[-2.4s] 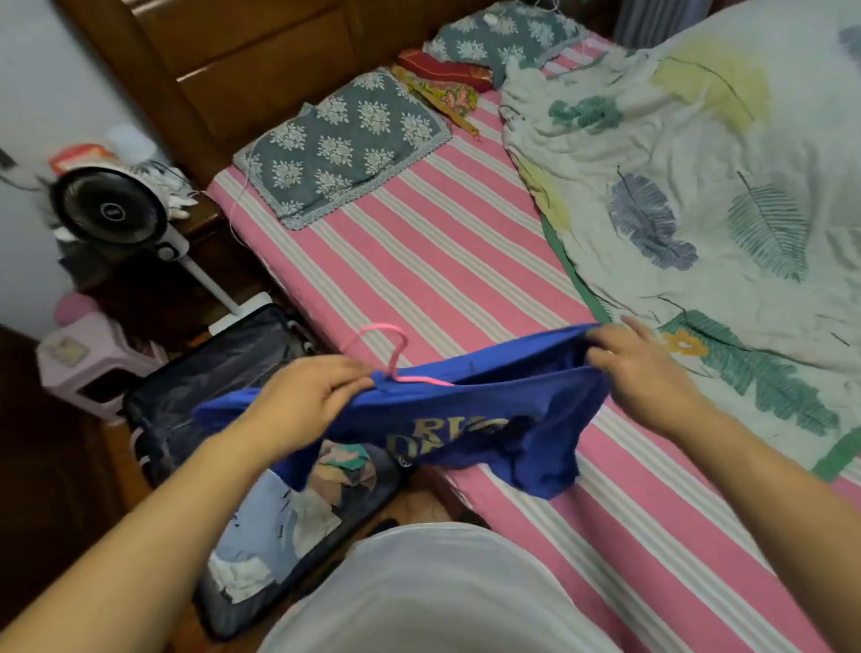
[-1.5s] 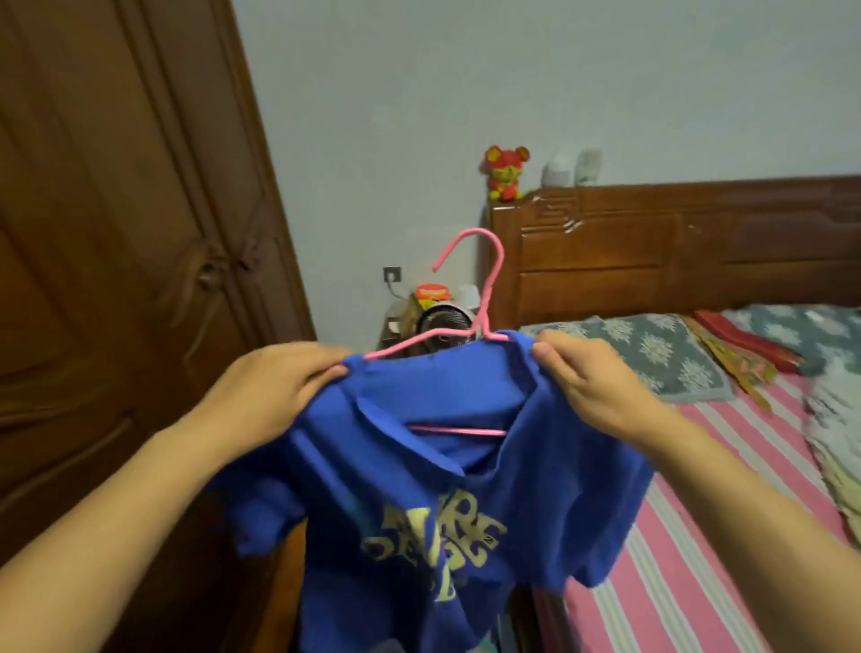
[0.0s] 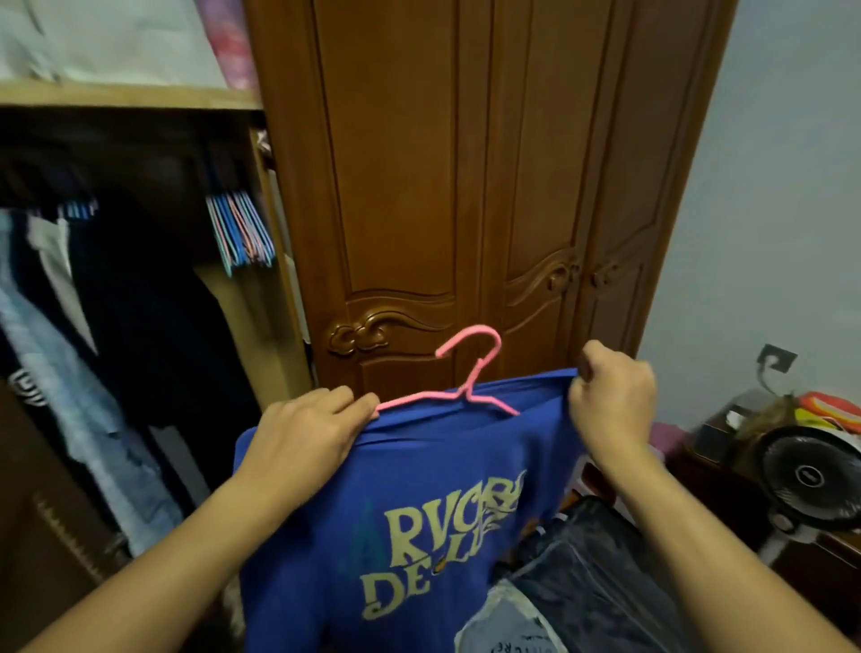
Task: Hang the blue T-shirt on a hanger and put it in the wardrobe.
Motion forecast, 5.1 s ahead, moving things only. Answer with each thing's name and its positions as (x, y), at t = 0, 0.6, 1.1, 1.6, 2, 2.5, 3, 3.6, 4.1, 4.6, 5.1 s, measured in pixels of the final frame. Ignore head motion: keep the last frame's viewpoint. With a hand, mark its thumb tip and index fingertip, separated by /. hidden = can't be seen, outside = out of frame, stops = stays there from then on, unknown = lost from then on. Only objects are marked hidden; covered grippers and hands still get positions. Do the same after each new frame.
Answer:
blue T-shirt: (417, 518) (410, 538) (366, 509) (209, 377) (170, 347) (150, 278) (91, 221) (132, 268) (92, 271) (97, 259) (97, 259)
bright pink hanger: (464, 394) (434, 357) (325, 324) (179, 254) (159, 249) (125, 201) (66, 152) (102, 175) (30, 181) (47, 173) (47, 173)
left hand: (368, 414)/(368, 402) (359, 368)/(356, 377) (299, 331)/(292, 348) (248, 307)/(233, 319) (226, 284)/(211, 293) (33, 223)/(26, 204) outside outside outside outside outside
right hand: (586, 384)/(584, 378) (509, 398)/(522, 417) (463, 382)/(481, 398) (338, 353)/(311, 311) (297, 323)/(294, 299) (266, 288)/(260, 287) (176, 245)/(167, 218) (167, 231)/(154, 218) (92, 273)/(92, 240) (214, 246)/(215, 232) (227, 245)/(224, 220)

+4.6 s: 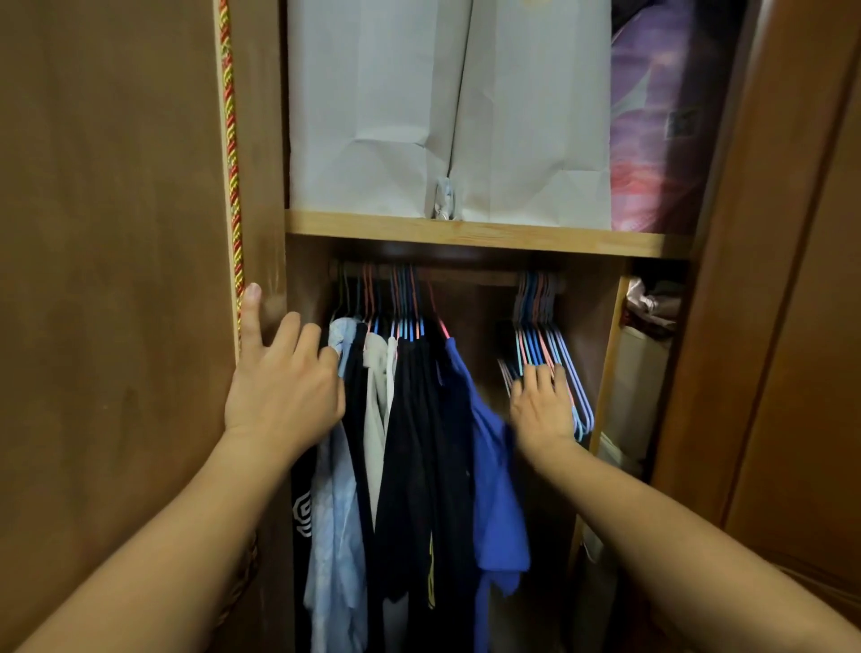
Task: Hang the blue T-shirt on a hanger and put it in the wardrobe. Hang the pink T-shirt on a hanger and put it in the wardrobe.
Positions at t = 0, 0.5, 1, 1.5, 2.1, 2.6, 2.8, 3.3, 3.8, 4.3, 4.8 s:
turquoise hanger: hidden hidden hidden (500, 374) outside hidden hidden hidden hidden outside outside
left hand: (316, 374)/(292, 379) (311, 373)/(290, 381) (313, 373)/(289, 382) (331, 376)/(313, 379) outside unknown
right hand: (523, 402)/(525, 382) (536, 402)/(540, 370) (547, 387)/(546, 377) (521, 418)/(522, 425) outside unknown

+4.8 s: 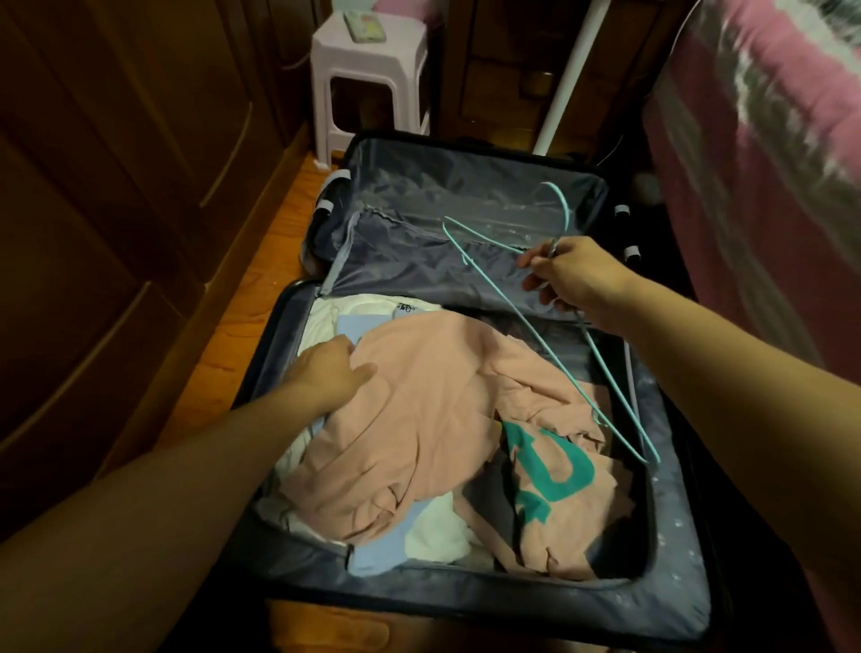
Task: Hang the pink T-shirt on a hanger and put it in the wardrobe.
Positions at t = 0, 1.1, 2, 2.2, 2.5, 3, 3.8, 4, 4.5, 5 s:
turquoise hanger: (549, 296) (508, 305) outside hidden outside (505, 282) (502, 235) (431, 214) outside (567, 193)
pink T-shirt: (451, 424) (448, 415) (526, 262) (567, 14) (468, 184) (427, 359) (431, 348) (425, 323) (456, 241) (431, 327)
left hand: (373, 366)/(351, 358) (400, 466)/(378, 439) (491, 116)/(496, 122) outside outside (343, 286)/(347, 301) (355, 266)/(398, 254) (356, 182)/(389, 176) (378, 216)/(369, 219) (283, 220)/(297, 211)
right hand: (538, 258)/(521, 268) (488, 298)/(476, 289) (554, 36)/outside outside outside (510, 287)/(510, 279) (472, 257)/(451, 226) (392, 244)/(381, 224) (556, 26)/(574, 38) (544, 227)/(557, 234)

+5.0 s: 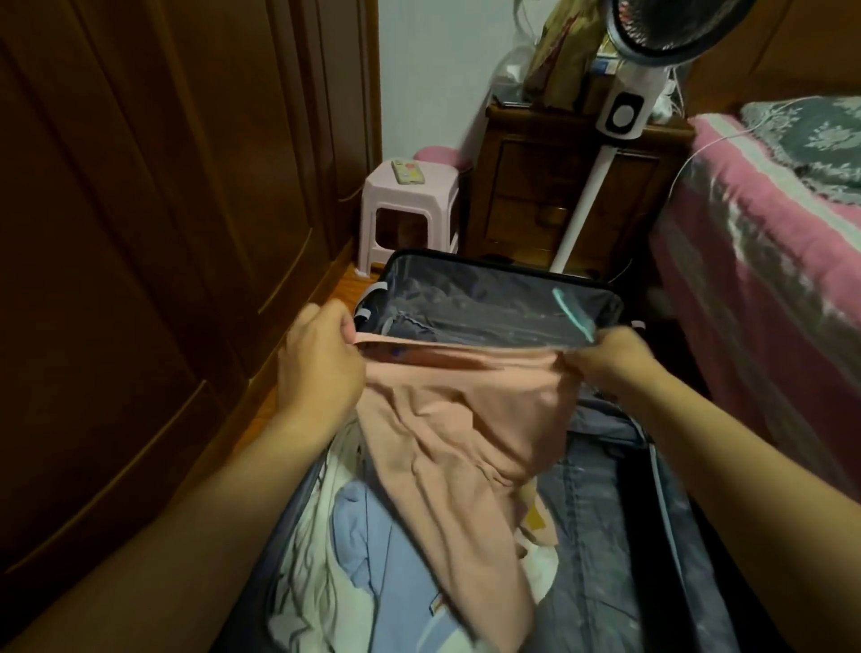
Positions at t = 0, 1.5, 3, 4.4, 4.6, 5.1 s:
turquoise hanger: (581, 326) (476, 368) (413, 481) (422, 313) (432, 314) (435, 328)
pink T-shirt: (457, 444) (418, 517) (398, 533) (429, 473) (425, 474) (420, 467)
left hand: (337, 346)/(351, 341) (403, 367)/(413, 340) (370, 500)/(399, 461) (360, 364)/(381, 348) stops
right hand: (562, 354)/(574, 359) (458, 331)/(463, 351) (529, 410)/(507, 398) (551, 341)/(550, 352) (525, 375)/(564, 362) (616, 348)/(590, 340)

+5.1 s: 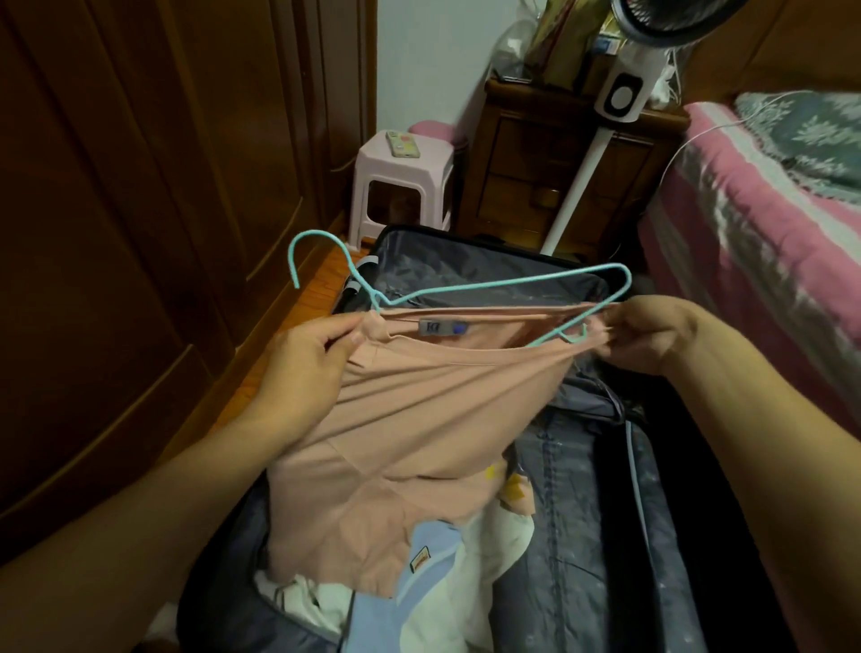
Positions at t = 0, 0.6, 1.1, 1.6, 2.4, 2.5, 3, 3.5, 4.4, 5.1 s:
turquoise hanger: (430, 296) (435, 289) (467, 347) (416, 240) hidden hidden hidden hidden hidden hidden
pink T-shirt: (410, 431) (423, 416) (443, 420) (420, 376) hidden hidden hidden hidden hidden hidden
left hand: (358, 330)/(374, 309) (358, 328)/(370, 301) (401, 367)/(417, 347) (364, 259)/(383, 244) unknown
right hand: (603, 324)/(579, 315) (596, 328)/(589, 323) (633, 327)/(623, 317) (544, 276)/(536, 283) unknown

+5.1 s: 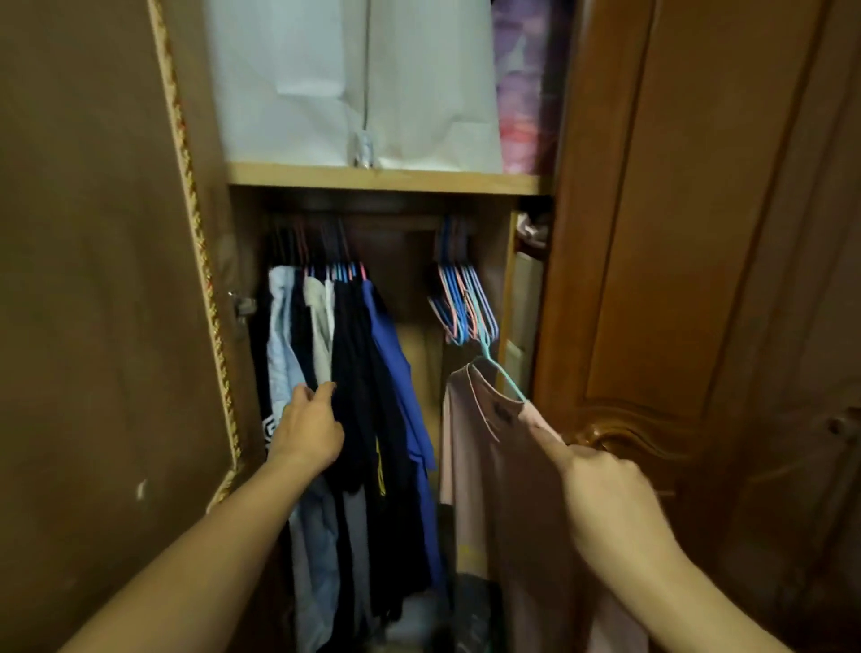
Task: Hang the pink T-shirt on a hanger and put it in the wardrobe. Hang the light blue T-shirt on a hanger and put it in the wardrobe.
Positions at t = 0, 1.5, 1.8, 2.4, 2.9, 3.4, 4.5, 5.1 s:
turquoise hanger: (490, 364) (368, 274) (368, 274) (368, 274) hidden hidden hidden hidden
pink T-shirt: (511, 518) (401, 388) (401, 388) (401, 388) hidden hidden hidden hidden
pale pink hanger: hidden hidden (439, 287) (432, 332) outside outside outside outside
left hand: (329, 422)/(331, 384) (272, 348)/(254, 341) (266, 363)/(255, 357) (290, 351)/(278, 347) outside outside outside outside
right hand: (583, 483)/(531, 401) (414, 327)/(405, 313) (462, 313)/(459, 297) (471, 404)/(472, 389) outside outside outside outside

